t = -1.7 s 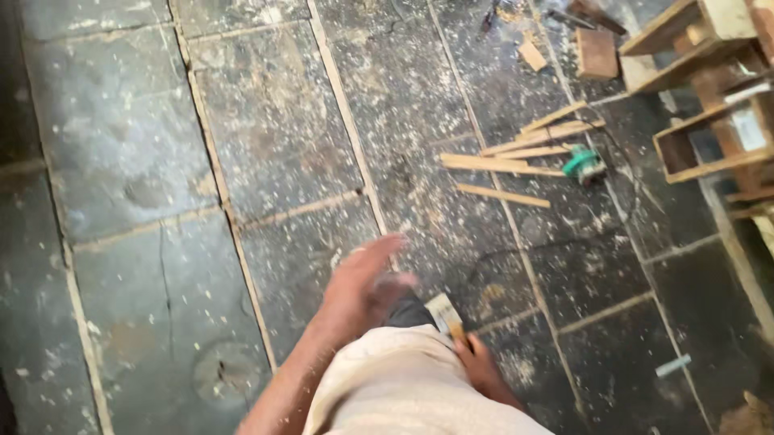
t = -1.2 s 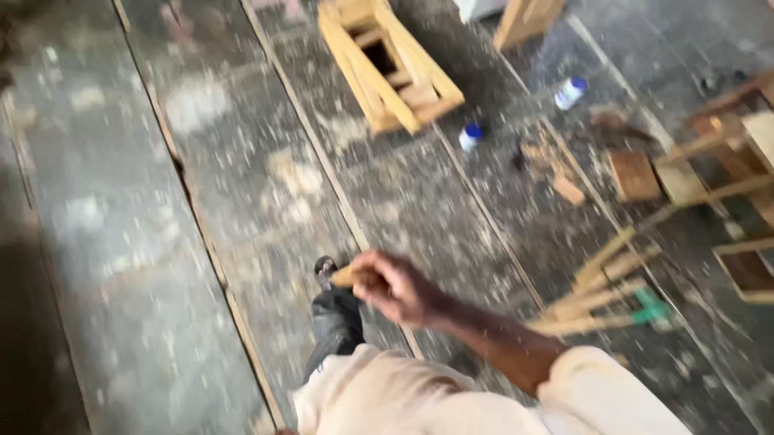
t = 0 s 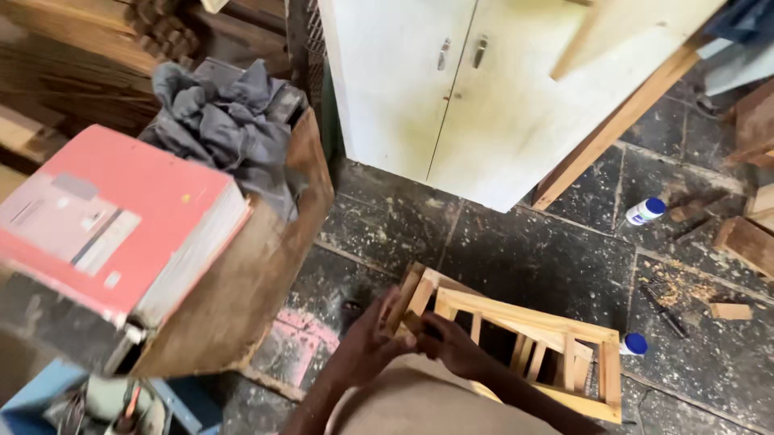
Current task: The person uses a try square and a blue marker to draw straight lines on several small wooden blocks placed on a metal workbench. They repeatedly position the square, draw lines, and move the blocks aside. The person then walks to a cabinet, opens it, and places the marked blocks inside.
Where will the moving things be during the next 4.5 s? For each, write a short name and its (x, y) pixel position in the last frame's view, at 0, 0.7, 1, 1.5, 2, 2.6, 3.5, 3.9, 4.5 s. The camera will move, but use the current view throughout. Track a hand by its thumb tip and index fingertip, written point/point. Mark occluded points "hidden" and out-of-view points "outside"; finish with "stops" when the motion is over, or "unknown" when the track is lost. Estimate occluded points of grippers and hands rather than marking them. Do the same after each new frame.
short brown wooden block: (405, 312) (289, 112) (329, 73) outside outside outside (346, 12) (334, 41) (340, 41)
pale notched wooden block with drawn lines: hidden hidden hidden outside outside outside outside (357, 29) (358, 30)
left hand: (399, 333)/(390, 296) (299, 112)/(303, 112) (335, 102)/(336, 105) (414, 48)/(414, 48) outside outside (366, 15)/(360, 10) (354, 43)/(348, 38) (361, 43)/(353, 37)
right hand: (418, 336)/(415, 332) (469, 59)/(486, 42) outside (577, 15)/(600, 16) outside outside outside outside outside

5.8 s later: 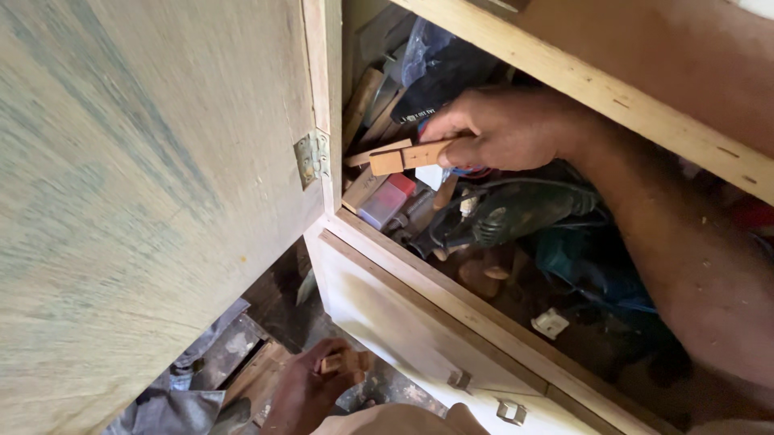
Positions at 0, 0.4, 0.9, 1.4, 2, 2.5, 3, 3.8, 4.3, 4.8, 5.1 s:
short brown wooden block: (331, 362) (331, 365) (325, 370) (328, 369) (319, 367) (380, 301) (336, 303) hidden hidden hidden hidden
pale notched wooden block with drawn lines: (357, 362) (357, 365) (356, 370) (359, 371) (372, 329) (437, 261) (425, 239) outside outside outside hidden
orange-brown notched wooden block: (411, 157) (428, 161) (437, 171) (445, 177) (500, 157) (497, 188) (461, 167) outside outside outside outside
left hand: (359, 376)/(352, 352) (361, 380)/(354, 349) (356, 387)/(349, 358) (359, 386)/(352, 358) (372, 373)/(358, 333) (412, 292)/(398, 244) (278, 264)/(340, 260) (422, 176)/(401, 140) unknown
right hand: (442, 163)/(426, 149) (462, 175)/(448, 169) (477, 187)/(459, 184) (481, 195)/(469, 184) (509, 203)/(513, 191) (477, 233)/(472, 209) (447, 210)/(444, 179) outside outside outside outside

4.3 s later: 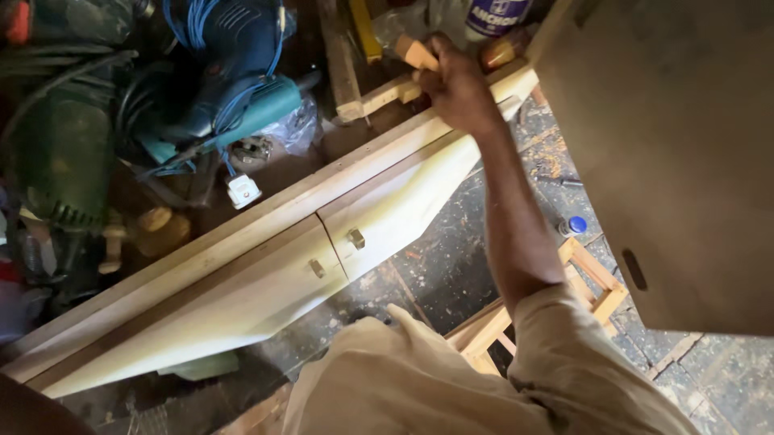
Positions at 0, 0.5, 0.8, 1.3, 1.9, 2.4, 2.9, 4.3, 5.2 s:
orange-brown notched wooden block: (418, 54) (624, 335) (653, 330) outside outside (657, 417) hidden hidden outside
pale plywood cabinet door with metal latch: hidden hidden hidden hidden hidden outside (64, 396) hidden hidden
plywood cabinet door with brown inner face: (671, 163) (671, 163) (671, 163) hidden hidden hidden (466, 69) hidden hidden
right hand: (427, 66)/(425, 44) (604, 317)/(587, 311) (626, 345)/(611, 336) outside outside (634, 420)/(630, 404) (291, 65)/(323, 0) outside outside

